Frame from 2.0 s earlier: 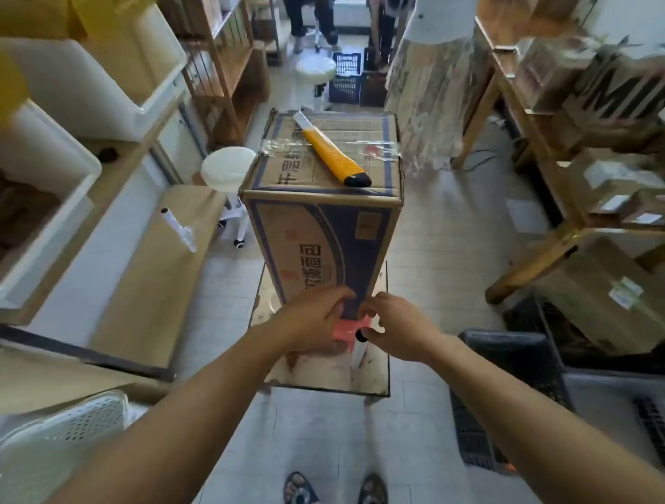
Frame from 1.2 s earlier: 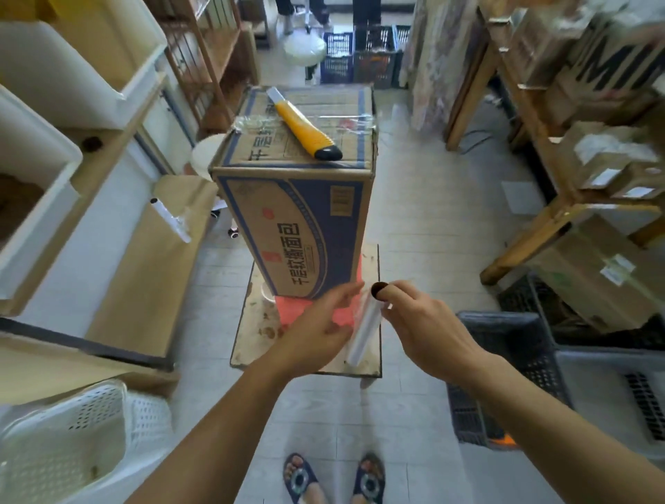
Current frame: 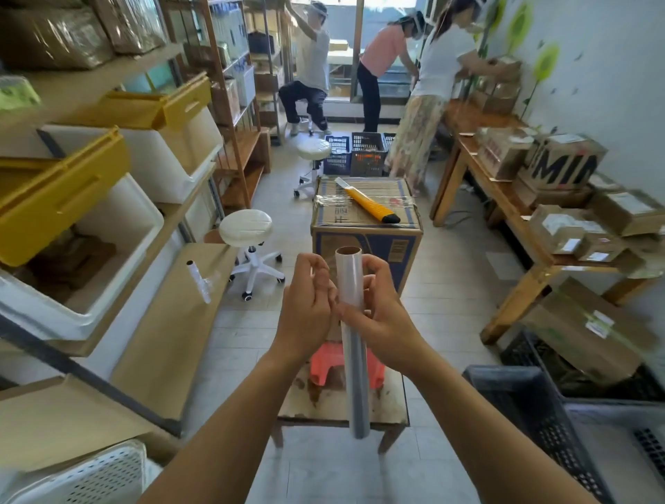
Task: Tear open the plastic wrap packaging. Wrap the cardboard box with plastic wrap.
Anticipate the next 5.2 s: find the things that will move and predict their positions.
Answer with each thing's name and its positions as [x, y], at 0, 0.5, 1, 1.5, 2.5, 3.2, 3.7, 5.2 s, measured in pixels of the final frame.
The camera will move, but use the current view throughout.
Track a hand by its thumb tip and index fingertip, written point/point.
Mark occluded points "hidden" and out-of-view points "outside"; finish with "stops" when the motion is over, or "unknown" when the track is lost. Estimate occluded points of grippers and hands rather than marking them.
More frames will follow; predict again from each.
long roll of clear plastic wrap: [354, 343] [335, 358] [338, 341] [361, 324] [432, 297] [422, 336] [368, 325] [320, 278]
left hand: [325, 266]/[331, 273] [326, 277]/[322, 284] [330, 340]/[327, 340] [361, 360]/[345, 346] [393, 357]/[392, 364] [402, 305]/[402, 289] [328, 305]/[331, 306] [294, 248]/[295, 252]
right hand: [333, 303]/[347, 262] [328, 294]/[327, 280] [316, 311]/[322, 295] [349, 289]/[365, 261] [422, 265]/[460, 241] [415, 299]/[415, 285] [351, 306]/[358, 284] [318, 265]/[334, 251]

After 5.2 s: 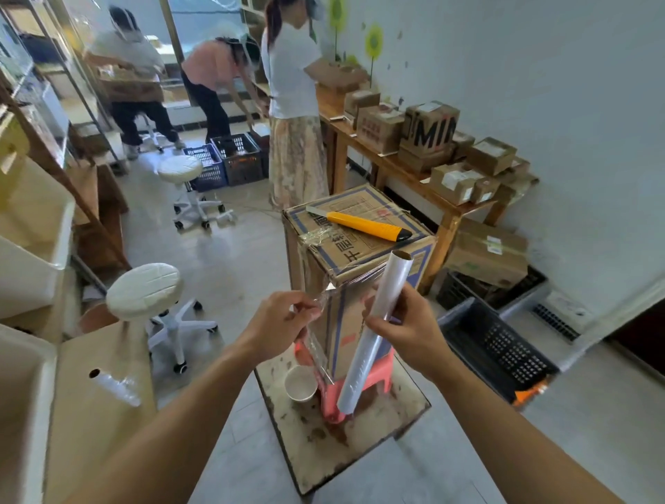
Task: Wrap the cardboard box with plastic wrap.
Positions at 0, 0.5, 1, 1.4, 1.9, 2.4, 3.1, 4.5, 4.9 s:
long roll of clear plastic wrap: [373, 333] [378, 330] [403, 339] [408, 351] [497, 414] [565, 457] [524, 360] [388, 297] [359, 311]
left hand: [315, 311]/[319, 315] [321, 317]/[326, 343] [349, 329]/[355, 348] [353, 338]/[361, 357] [447, 347]/[453, 330] [516, 350]/[519, 366] [520, 437]/[498, 400] [281, 303]/[300, 305] [269, 283]/[276, 286]
right hand: [366, 320]/[375, 297] [370, 290]/[390, 272] [397, 278]/[404, 270] [398, 304]/[409, 290] [464, 364]/[463, 334] [554, 390]/[514, 372] [505, 293]/[530, 279] [366, 299]/[379, 296] [344, 320]/[356, 295]

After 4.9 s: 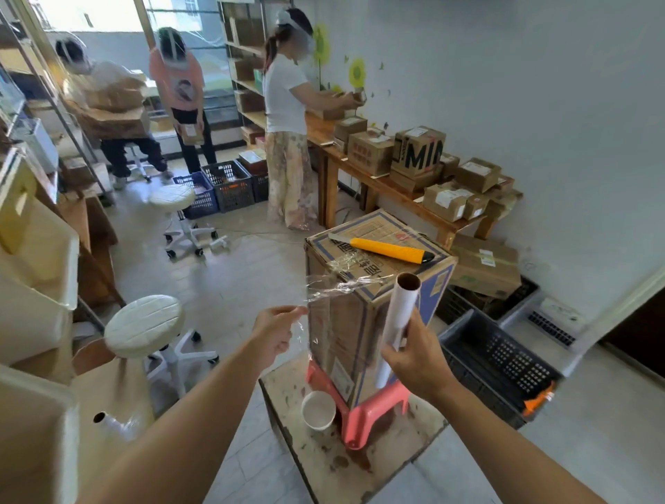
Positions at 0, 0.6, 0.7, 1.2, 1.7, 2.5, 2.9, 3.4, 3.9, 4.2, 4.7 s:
left hand: [299, 311]/[307, 313] [306, 299]/[314, 296] [307, 302]/[316, 295] [320, 274]/[323, 281] [356, 245]/[323, 261] [321, 260]/[321, 265] [305, 254]/[305, 257] [298, 227]/[302, 229] [302, 245]/[307, 230] [322, 254]/[310, 243] [338, 247]/[314, 253]
right hand: [382, 343]/[391, 318] [368, 333]/[386, 316] [368, 336]/[385, 314] [368, 335]/[386, 308] [382, 337]/[395, 306] [378, 324]/[395, 305] [383, 318]/[396, 306] [380, 324]/[389, 305] [382, 318]/[396, 303] [383, 318]/[401, 310] [389, 313]/[404, 303]

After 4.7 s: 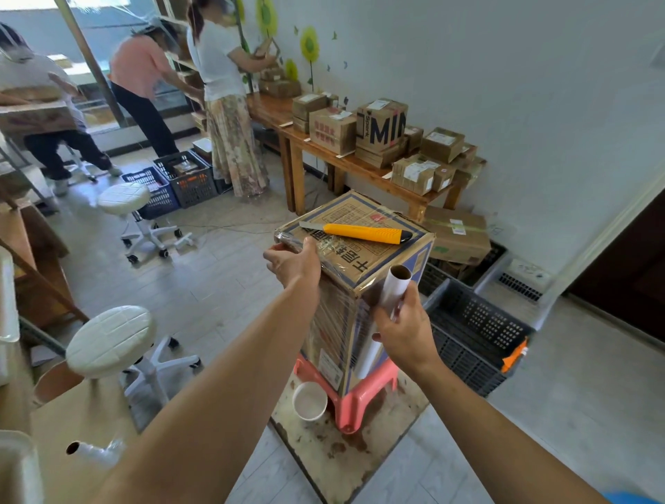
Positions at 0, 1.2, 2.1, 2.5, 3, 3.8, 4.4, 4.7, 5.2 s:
long roll of clear plastic wrap: [381, 324] [424, 299] [461, 286] [452, 252] [451, 247] [443, 236] [438, 252] [424, 252] [414, 242]
left hand: [309, 238]/[284, 247] [300, 237]/[277, 241] [305, 235]/[292, 239] [305, 238]/[291, 245] [305, 238]/[287, 246] [304, 238]/[275, 235] [306, 237]/[279, 236] stops
right hand: [372, 303]/[386, 291] [409, 276]/[417, 266] [424, 255]/[439, 225] [441, 241]/[440, 211] [440, 227]/[428, 211] [425, 226]/[418, 196] [433, 264]/[414, 224] [423, 258]/[410, 243] [423, 261]/[413, 242]

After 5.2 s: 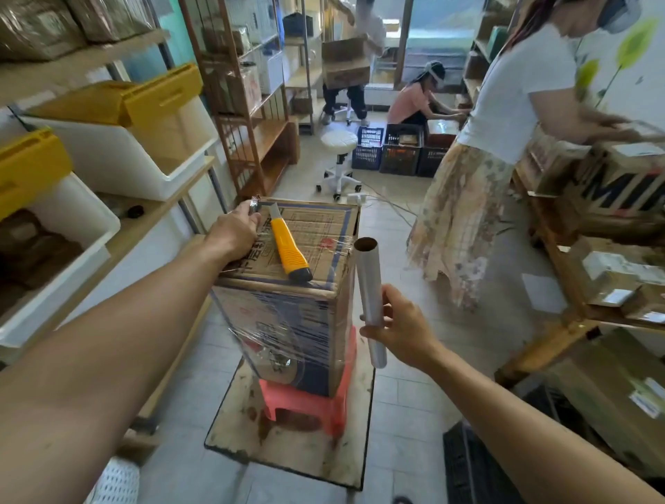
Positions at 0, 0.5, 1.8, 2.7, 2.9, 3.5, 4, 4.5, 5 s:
long roll of clear plastic wrap: [372, 303] [372, 272] [369, 234] [354, 216] [347, 210] [322, 206] [308, 203] [290, 202] [271, 203]
left hand: [257, 211]/[252, 204] [257, 211]/[251, 200] [256, 213]/[252, 222] [250, 218]/[246, 217] [250, 219]/[244, 218] [255, 208]/[254, 206] [268, 194]/[258, 200] [269, 157]/[266, 185] [277, 188]/[268, 203]
right hand: [361, 330]/[371, 303] [359, 287]/[365, 271] [367, 239]/[364, 224] [362, 220]/[352, 210] [352, 212]/[346, 209] [324, 205]/[316, 206] [311, 205]/[301, 202] [291, 203]/[279, 197] [272, 202]/[266, 204]

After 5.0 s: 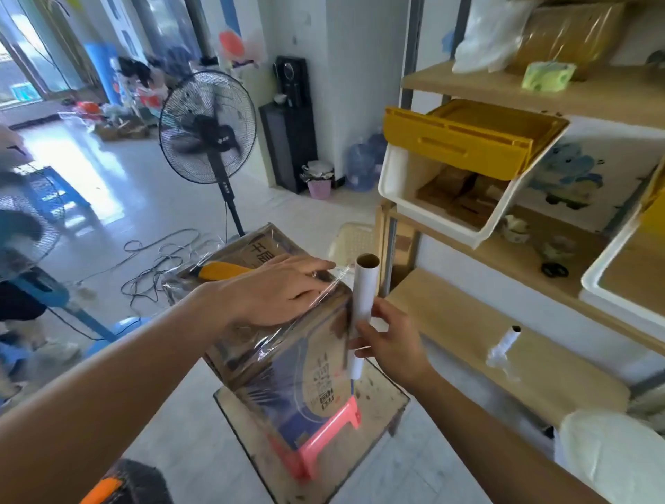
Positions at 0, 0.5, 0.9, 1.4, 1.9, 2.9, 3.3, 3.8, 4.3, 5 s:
long roll of clear plastic wrap: [362, 319] [355, 300] [346, 287] [338, 280] [332, 277] [333, 262] [334, 246] [329, 242] [324, 238] [314, 287]
left hand: [321, 292]/[333, 295] [336, 302]/[325, 304] [341, 291]/[330, 296] [347, 272]/[323, 292] [324, 263]/[320, 286] [322, 267]/[310, 264] [309, 263]/[298, 268] [303, 272]/[297, 272] [338, 295]/[331, 305] [343, 318]/[336, 323]
right hand: [361, 319]/[359, 311] [358, 289]/[364, 287] [339, 275]/[336, 274] [331, 262]/[329, 270] [322, 259]/[312, 254] [325, 252]/[294, 238] [329, 237]/[296, 241] [322, 234]/[293, 240] [317, 237]/[297, 236] [318, 234]/[299, 239]

